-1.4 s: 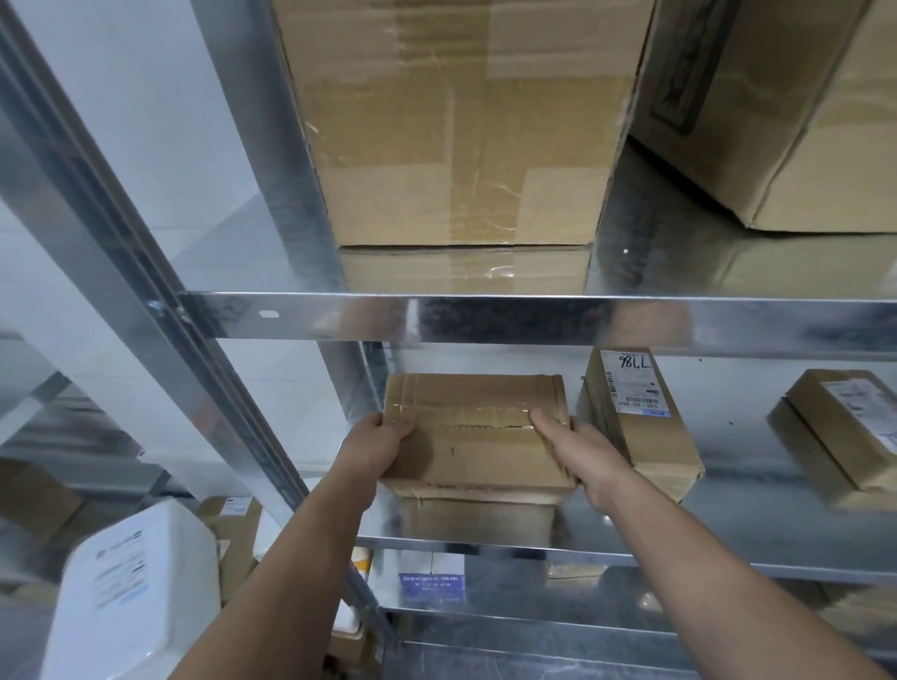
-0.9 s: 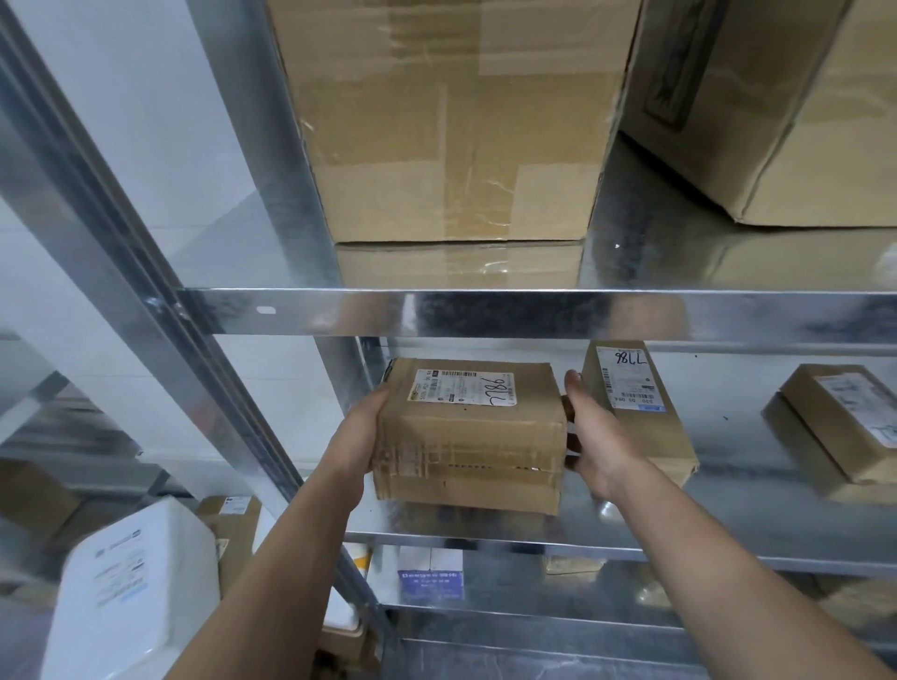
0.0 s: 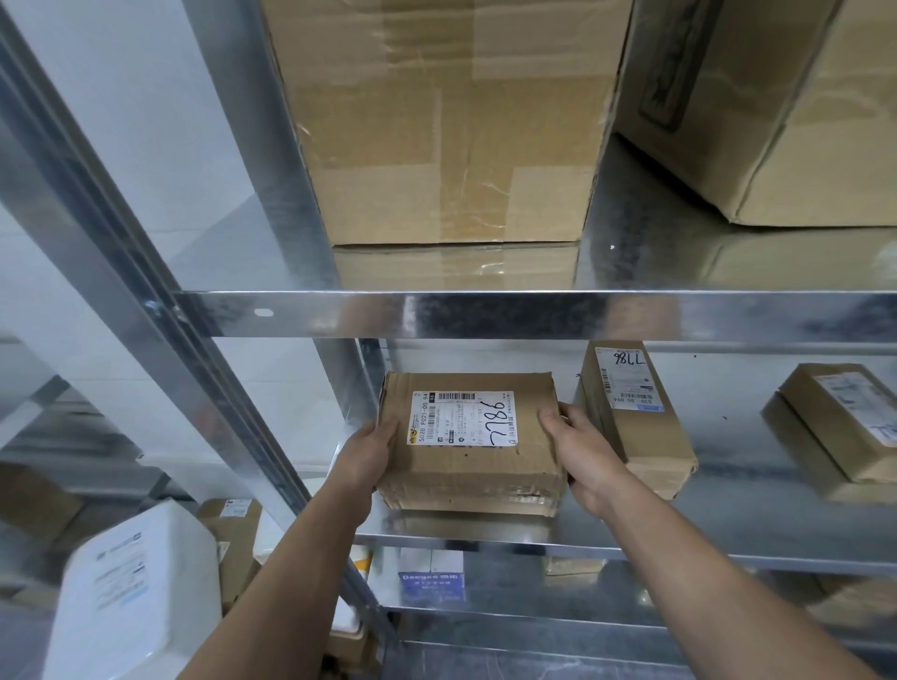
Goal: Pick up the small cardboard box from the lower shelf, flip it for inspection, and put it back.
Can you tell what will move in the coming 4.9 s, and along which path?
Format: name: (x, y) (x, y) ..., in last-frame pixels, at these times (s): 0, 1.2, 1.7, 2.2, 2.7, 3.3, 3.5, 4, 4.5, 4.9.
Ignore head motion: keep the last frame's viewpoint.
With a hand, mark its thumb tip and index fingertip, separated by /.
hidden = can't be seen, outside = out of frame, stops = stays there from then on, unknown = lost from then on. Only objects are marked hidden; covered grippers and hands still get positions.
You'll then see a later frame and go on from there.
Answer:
wide small cardboard box with shipping label: (471, 440) (471, 442) (472, 445) (466, 425) (466, 431) (450, 434) (448, 425) (447, 418) (446, 419) (478, 420)
left hand: (386, 412)/(401, 425) (384, 416)/(410, 430) (397, 433)/(383, 433) (404, 411)/(407, 413) (429, 428)/(427, 407) (421, 447)/(419, 421) (417, 438)/(421, 414) (412, 430)/(421, 411) (404, 415)/(401, 393) (478, 350)/(467, 344)
right hand: (536, 407)/(540, 404) (544, 407)/(538, 408) (545, 408)/(553, 366) (536, 429)/(536, 420) (498, 443)/(508, 401) (479, 453)/(480, 416) (476, 442)/(476, 408) (472, 435)/(475, 402) (477, 422)/(499, 400) (580, 377)/(578, 364)

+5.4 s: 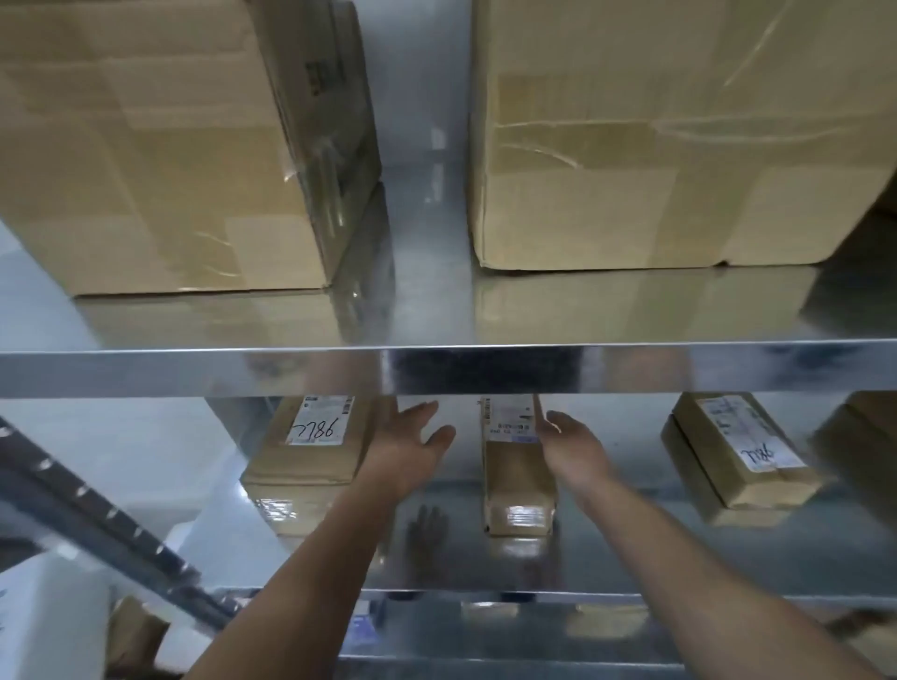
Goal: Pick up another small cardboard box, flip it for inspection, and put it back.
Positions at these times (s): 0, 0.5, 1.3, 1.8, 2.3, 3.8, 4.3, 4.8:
long narrow cardboard box with blue logo: (516, 460) (523, 464) (542, 470) (554, 470) (558, 473) (545, 465) (553, 475) (551, 482)
left hand: (449, 424)/(433, 401) (508, 461)/(520, 462) (528, 477)/(539, 475) (539, 480)/(549, 480) (538, 480)/(545, 482) (504, 474)/(537, 486) (513, 480)/(535, 487) (511, 480)/(530, 484)
right hand: (536, 417)/(539, 420) (549, 457)/(526, 467) (570, 479)/(541, 484) (578, 477)/(553, 486) (586, 478)/(563, 495) (594, 490)/(575, 467) (591, 466)/(569, 482) (582, 480)/(571, 478)

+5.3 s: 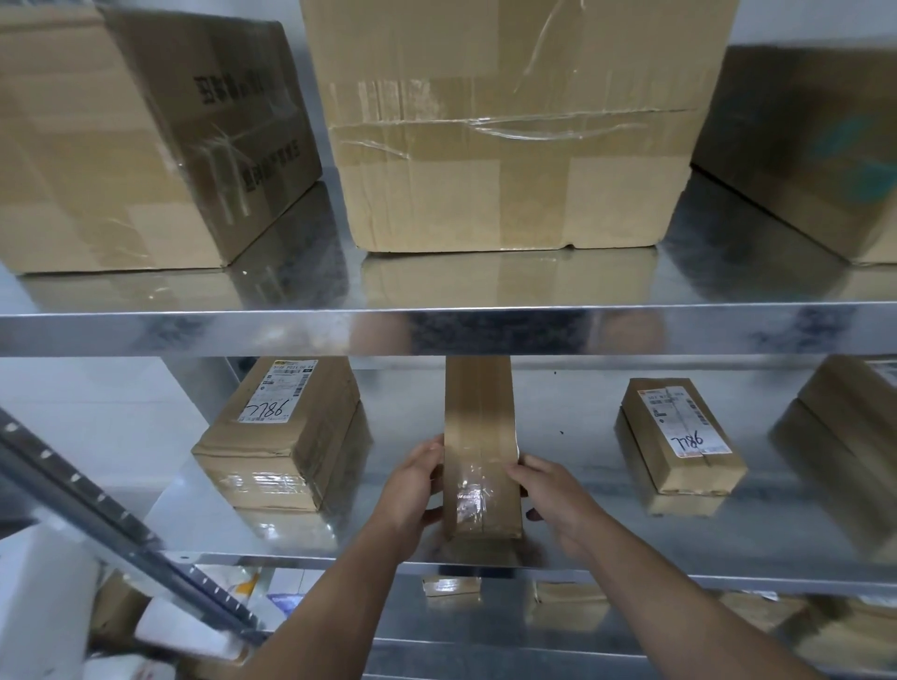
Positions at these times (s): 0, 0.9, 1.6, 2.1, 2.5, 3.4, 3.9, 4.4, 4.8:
long narrow cardboard box with blue logo: (481, 446) (481, 445) (472, 445) (468, 464) (471, 473) (475, 478) (488, 468) stops
left hand: (439, 443)/(457, 440) (429, 433)/(447, 442) (429, 442)/(436, 432) (426, 438)/(447, 431) (440, 431)/(450, 433) (435, 473)/(447, 441) (429, 453)/(435, 437) (433, 460)/(454, 450) (450, 455)/(459, 436)
right hand: (506, 463)/(491, 465) (519, 433)/(502, 444) (511, 446)/(497, 455) (513, 441)/(497, 459) (519, 436)/(499, 454) (505, 457)/(508, 471) (521, 448)/(507, 463) (531, 456)/(502, 459) (533, 479)/(504, 477)

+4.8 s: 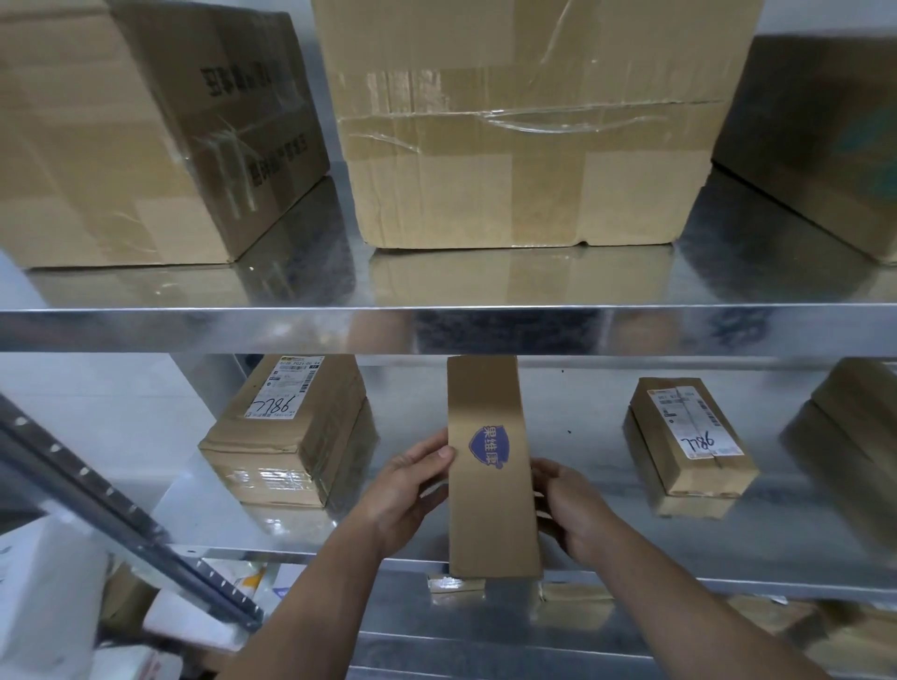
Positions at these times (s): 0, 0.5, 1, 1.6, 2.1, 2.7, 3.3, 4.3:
long narrow cardboard box with blue logo: (491, 467) (501, 476) (497, 469) (495, 443) (494, 443) (483, 466) stops
left hand: (457, 454)/(466, 434) (468, 459)/(469, 438) (453, 447)/(465, 431) (450, 443)/(455, 443) (451, 446)/(456, 442) (435, 429)/(450, 439) (454, 443)/(451, 454) (481, 467)/(470, 449)
right hand: (540, 479)/(511, 476) (530, 486)/(519, 465) (531, 449)/(515, 447) (532, 448)/(516, 420) (535, 447)/(520, 424) (528, 430)/(512, 429) (515, 448)/(515, 438) (497, 467)/(515, 429)

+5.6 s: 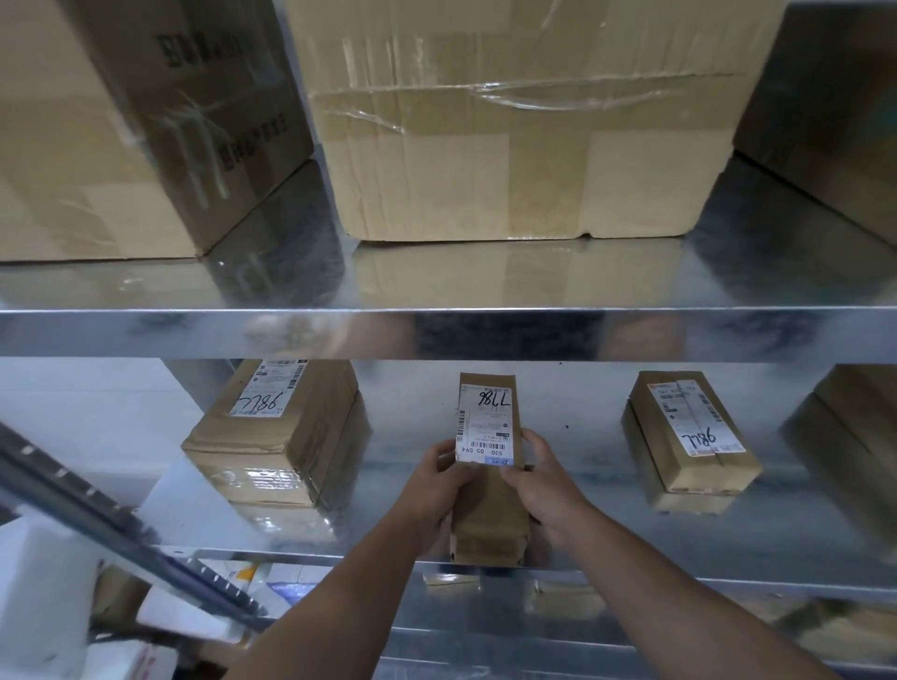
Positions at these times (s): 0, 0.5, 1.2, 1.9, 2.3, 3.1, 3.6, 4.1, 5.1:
long narrow cardboard box with blue logo: (489, 465) (481, 460) (474, 453) (485, 463) (484, 463) (489, 457) (476, 456) (474, 461) (482, 472)
left hand: (474, 465)/(466, 447) (436, 469)/(457, 480) (448, 460)/(446, 457) (468, 462)/(455, 453) (466, 461)/(452, 453) (453, 454)/(459, 450) (439, 465)/(452, 468) (453, 464)/(450, 455) (466, 469)/(455, 458)
right hand: (499, 466)/(512, 428) (504, 465)/(510, 429) (492, 449)/(491, 447) (493, 466)/(497, 470) (497, 468)/(497, 471) (497, 468)/(495, 468) (507, 467)/(503, 433) (486, 456)/(480, 469) (489, 475)/(487, 482)

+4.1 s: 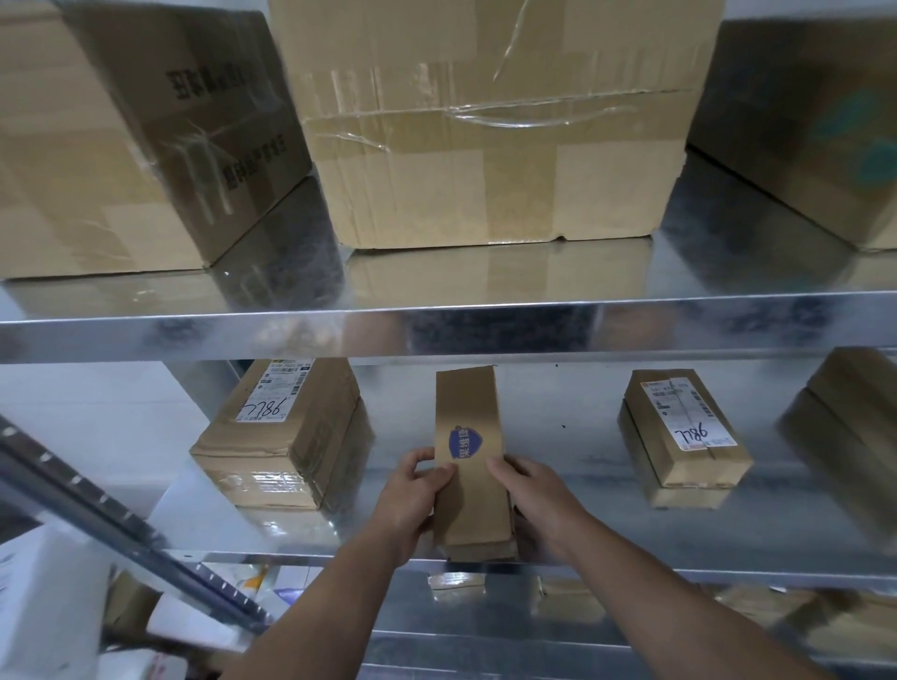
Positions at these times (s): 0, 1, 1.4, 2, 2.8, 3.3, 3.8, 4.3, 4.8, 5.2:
long narrow cardboard box with blue logo: (471, 460) (480, 471) (481, 471) (475, 451) (476, 449) (487, 455) (484, 454) (485, 431) (482, 457) (479, 448)
left hand: (451, 463)/(448, 455) (465, 468)/(454, 458) (465, 469)/(453, 456) (455, 475)/(446, 445) (415, 380)/(446, 425) (462, 398)/(460, 436) (459, 400)/(466, 431) (445, 389)/(442, 421) (450, 395)/(467, 421) (465, 432)/(454, 415)
right hand: (482, 454)/(477, 467) (487, 474)/(486, 481) (484, 471)/(486, 481) (506, 425)/(494, 431) (513, 371)/(506, 409) (495, 389)/(494, 425) (493, 393)/(487, 427) (535, 348)/(500, 387) (501, 408)/(504, 411) (497, 428)/(502, 412)

